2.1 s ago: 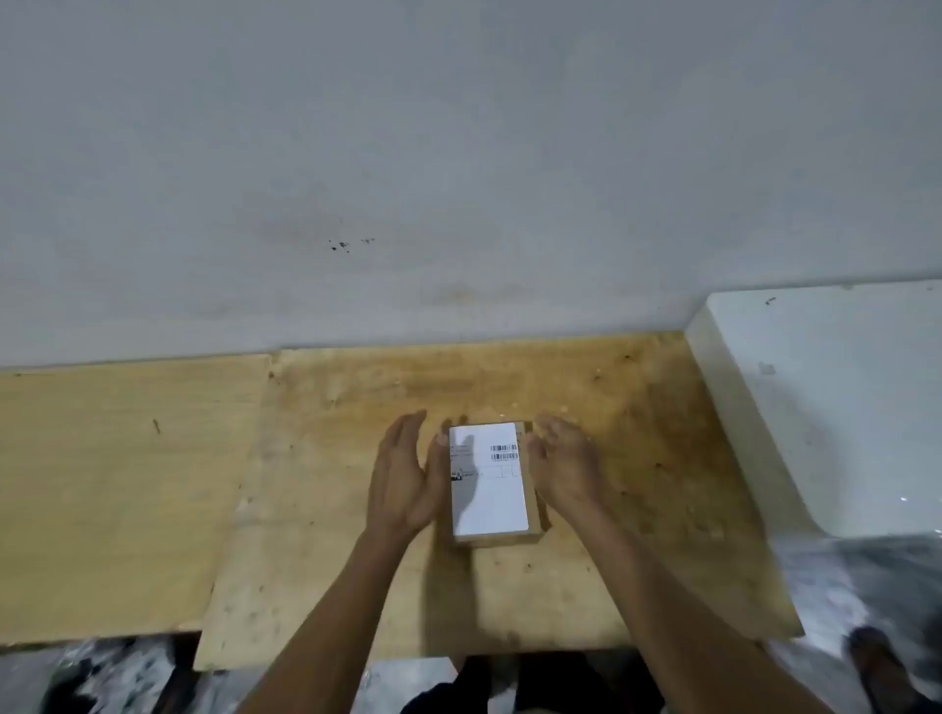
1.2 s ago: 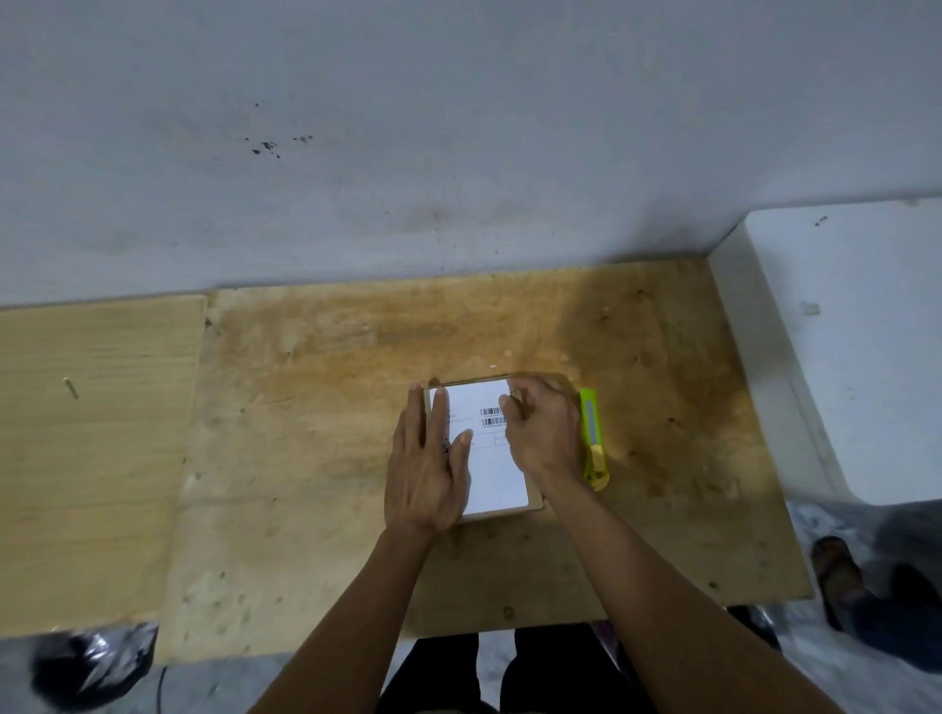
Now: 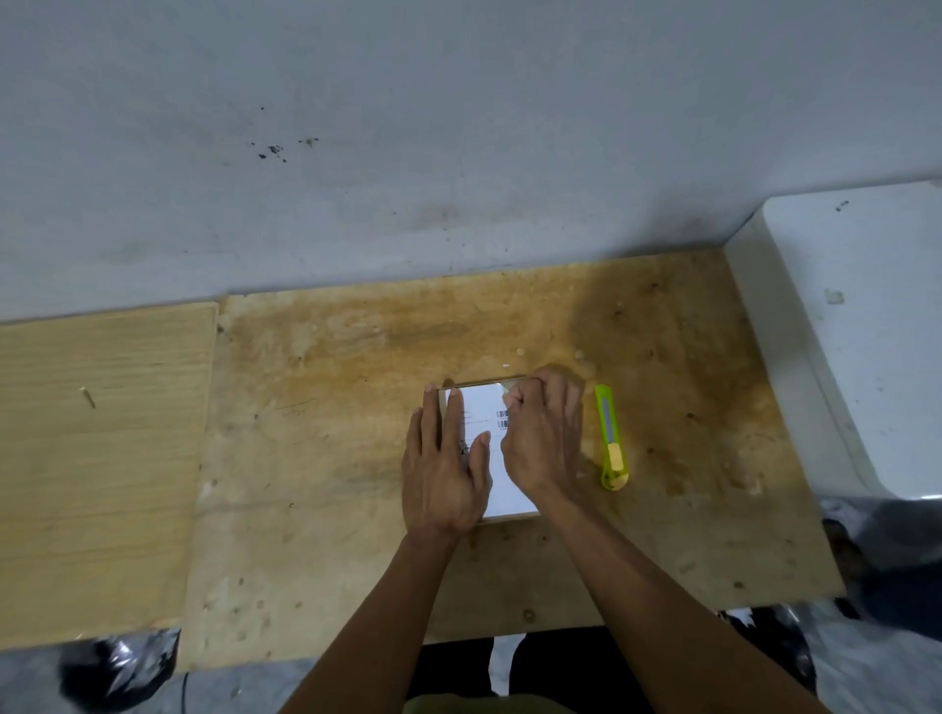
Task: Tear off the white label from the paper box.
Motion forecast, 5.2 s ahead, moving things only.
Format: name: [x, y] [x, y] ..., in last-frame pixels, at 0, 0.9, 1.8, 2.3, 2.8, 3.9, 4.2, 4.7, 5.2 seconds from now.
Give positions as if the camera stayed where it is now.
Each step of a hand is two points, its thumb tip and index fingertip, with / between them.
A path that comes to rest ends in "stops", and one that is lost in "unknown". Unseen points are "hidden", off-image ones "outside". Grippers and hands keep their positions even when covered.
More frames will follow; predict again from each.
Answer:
white shipping label: [495, 449] [498, 455] [502, 467] [503, 469] [506, 472] [521, 469] [523, 473] [508, 462] [507, 473]
left hand: [479, 437]/[451, 395] [475, 435]/[443, 393] [458, 433]/[439, 393] [442, 436]/[435, 395] [448, 438]/[436, 394] [459, 440]/[440, 397] [455, 442]/[435, 398] [462, 442]/[448, 395] [463, 437]/[450, 393]
right hand: [517, 405]/[518, 403] [515, 399]/[516, 413] [512, 421]/[515, 425] [534, 431]/[539, 441] [543, 436]/[550, 447] [558, 436]/[545, 418] [563, 441]/[548, 427] [518, 404]/[524, 412] [520, 421]/[527, 404]

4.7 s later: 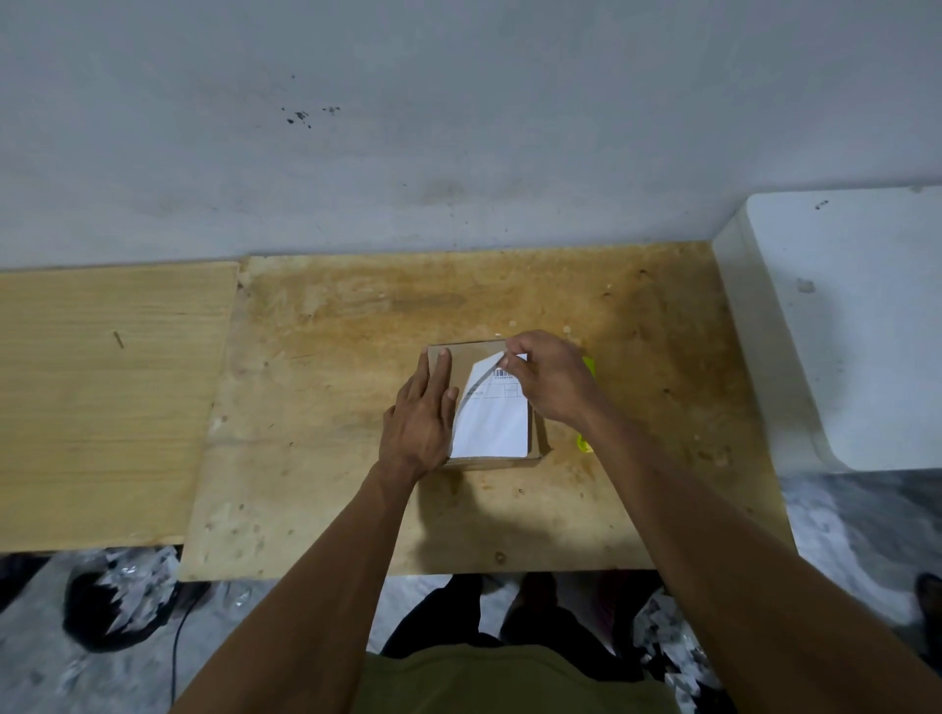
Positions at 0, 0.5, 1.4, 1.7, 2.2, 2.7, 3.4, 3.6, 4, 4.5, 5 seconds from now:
white shipping label: [492, 408] [491, 418] [493, 411] [491, 408] [490, 407] [488, 412] [484, 423] [482, 420] [486, 427] [502, 435] [538, 386]
left hand: [453, 389]/[444, 350] [454, 385]/[446, 347] [452, 395]/[438, 362] [445, 401]/[440, 372] [440, 404]/[442, 374] [444, 401]/[446, 373] [441, 408]/[449, 377] [439, 407]/[449, 377] [439, 409]/[448, 377] [442, 411]/[449, 380] [458, 408]/[452, 382]
right hand: [506, 357]/[511, 366] [507, 374]/[514, 359] [504, 419]/[525, 429] [499, 410]/[520, 424] [513, 392]/[523, 406] [484, 442]/[485, 420] [493, 414]/[493, 399] [485, 416]/[474, 374] [484, 407]/[498, 402] [510, 420]/[512, 415] [561, 377]/[572, 392]

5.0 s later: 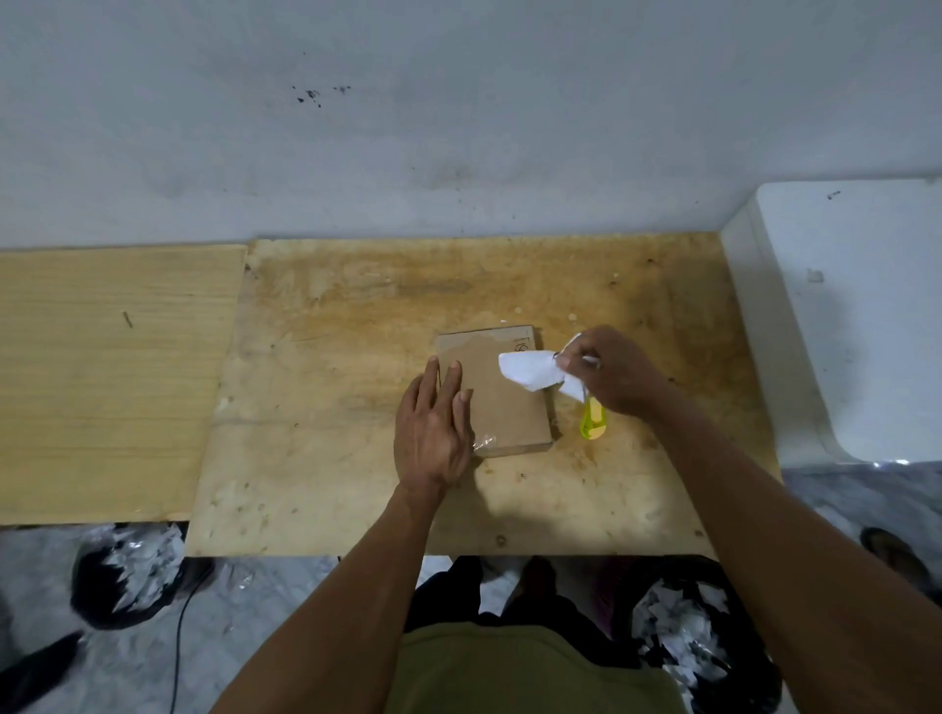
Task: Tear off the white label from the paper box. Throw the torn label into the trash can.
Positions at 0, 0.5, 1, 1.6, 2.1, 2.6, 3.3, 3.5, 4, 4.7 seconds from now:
white shipping label: [540, 371] [545, 381] [591, 370] [658, 385] [550, 418] [675, 567] outside outside outside hidden
left hand: [460, 392]/[454, 367] [465, 390]/[455, 380] [545, 358]/[527, 312] [664, 401]/[662, 369] [528, 401]/[542, 410] [674, 576]/[695, 564] outside outside outside outside
right hand: [563, 362]/[574, 377] [567, 377]/[568, 389] [623, 381]/[617, 390] [676, 358]/[674, 343] [594, 456]/[629, 408] [727, 570]/[728, 562] outside outside outside outside

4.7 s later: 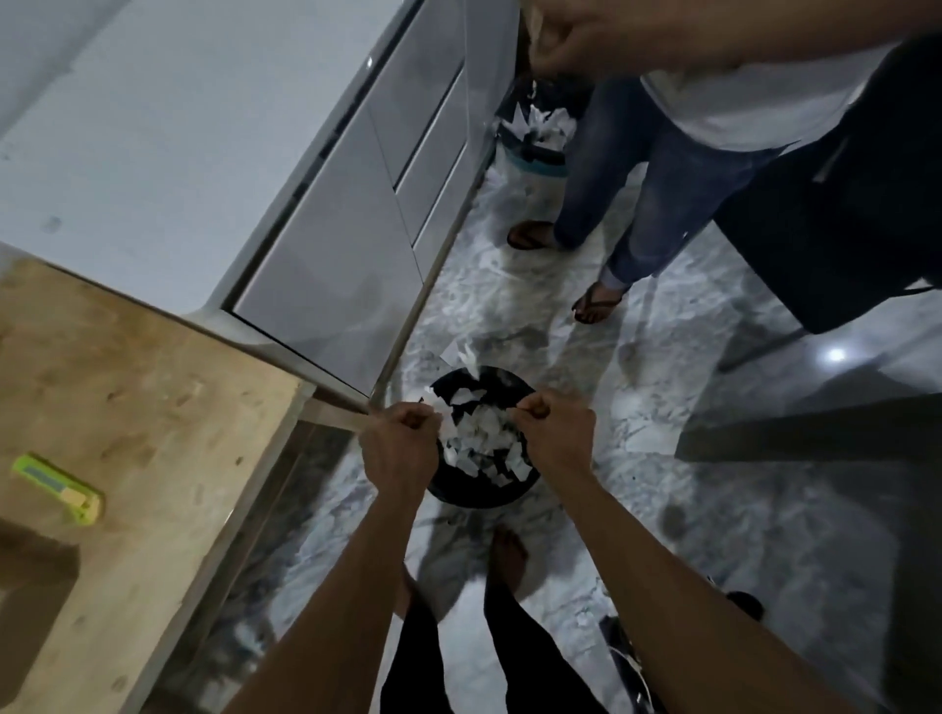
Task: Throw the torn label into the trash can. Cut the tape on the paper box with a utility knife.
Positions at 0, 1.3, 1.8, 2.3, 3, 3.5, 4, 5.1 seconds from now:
brown cardboard box: [26, 604] [26, 604] [26, 604] [26, 604] outside outside outside outside
green and yellow utility knife: [57, 489] [57, 489] [57, 489] [57, 489] [51, 490] outside outside outside
left hand: [434, 410]/[429, 408] [287, 463]/[290, 464] outside/[3, 709] outside outside outside outside outside
right hand: [513, 407]/[521, 412] [384, 417]/[376, 412] [109, 612]/[86, 628] [15, 633]/outside [14, 509]/[24, 471] outside outside outside

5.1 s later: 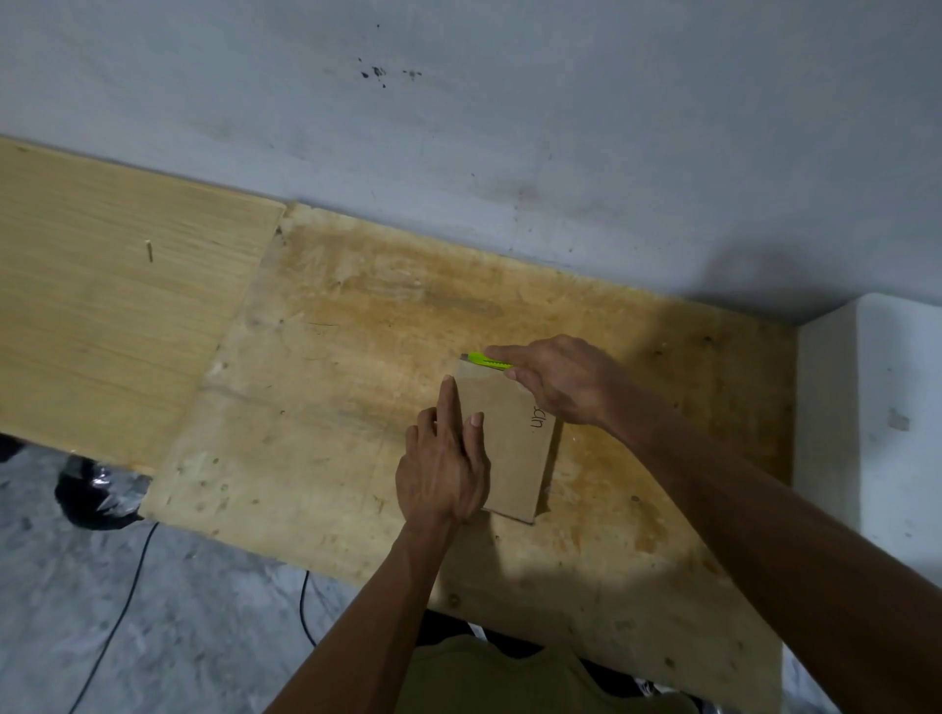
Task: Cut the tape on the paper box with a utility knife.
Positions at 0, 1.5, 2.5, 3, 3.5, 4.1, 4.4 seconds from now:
green and yellow utility knife: [497, 364] [565, 384] [629, 395] [581, 491] [607, 447] [598, 427] [608, 455]
left hand: [476, 414]/[445, 375] [476, 415]/[443, 375] [480, 417]/[446, 379] [490, 399]/[472, 340] [436, 427]/[415, 412] [451, 439]/[415, 375] [491, 424]/[476, 369]
right hand: [509, 362]/[486, 338] [578, 388]/[553, 365] [632, 403]/[625, 378] [524, 500]/[555, 523] [542, 455]/[562, 467] [552, 443]/[564, 447] [602, 468]/[599, 462]

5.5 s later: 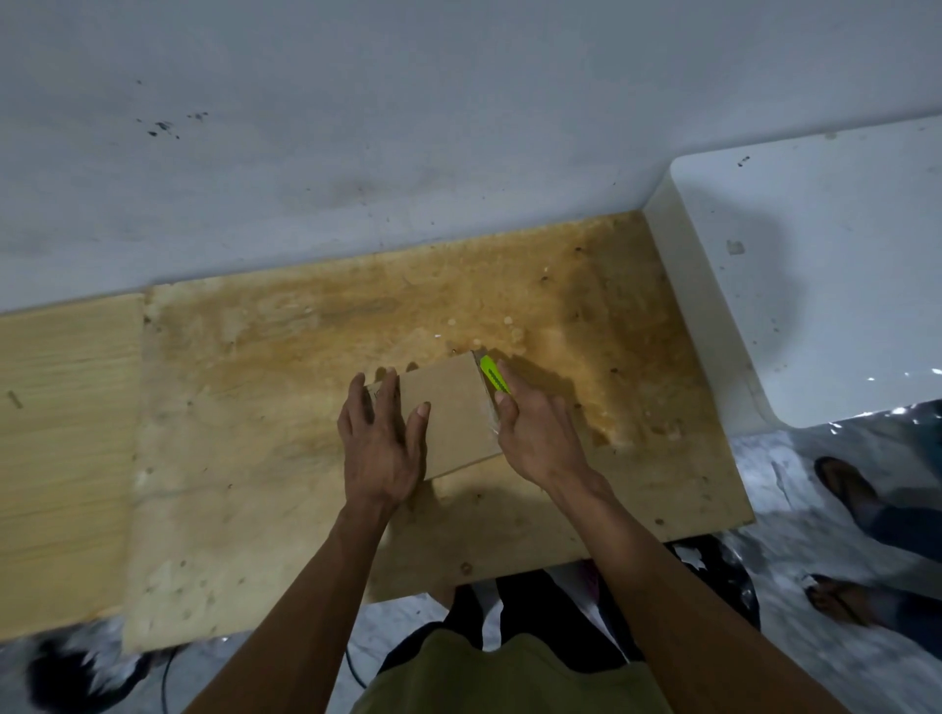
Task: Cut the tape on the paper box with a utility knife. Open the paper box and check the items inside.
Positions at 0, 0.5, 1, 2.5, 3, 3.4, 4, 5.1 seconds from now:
green and yellow utility knife: [496, 380] [497, 394] [504, 418] [522, 465] [521, 467] [565, 498] [616, 386] [558, 366]
right hand: [502, 387]/[500, 352] [507, 413]/[497, 377] [522, 442]/[505, 402] [536, 494]/[527, 430] [542, 514]/[533, 443] [563, 506]/[555, 461] [620, 396]/[599, 400] [521, 389]/[520, 367]

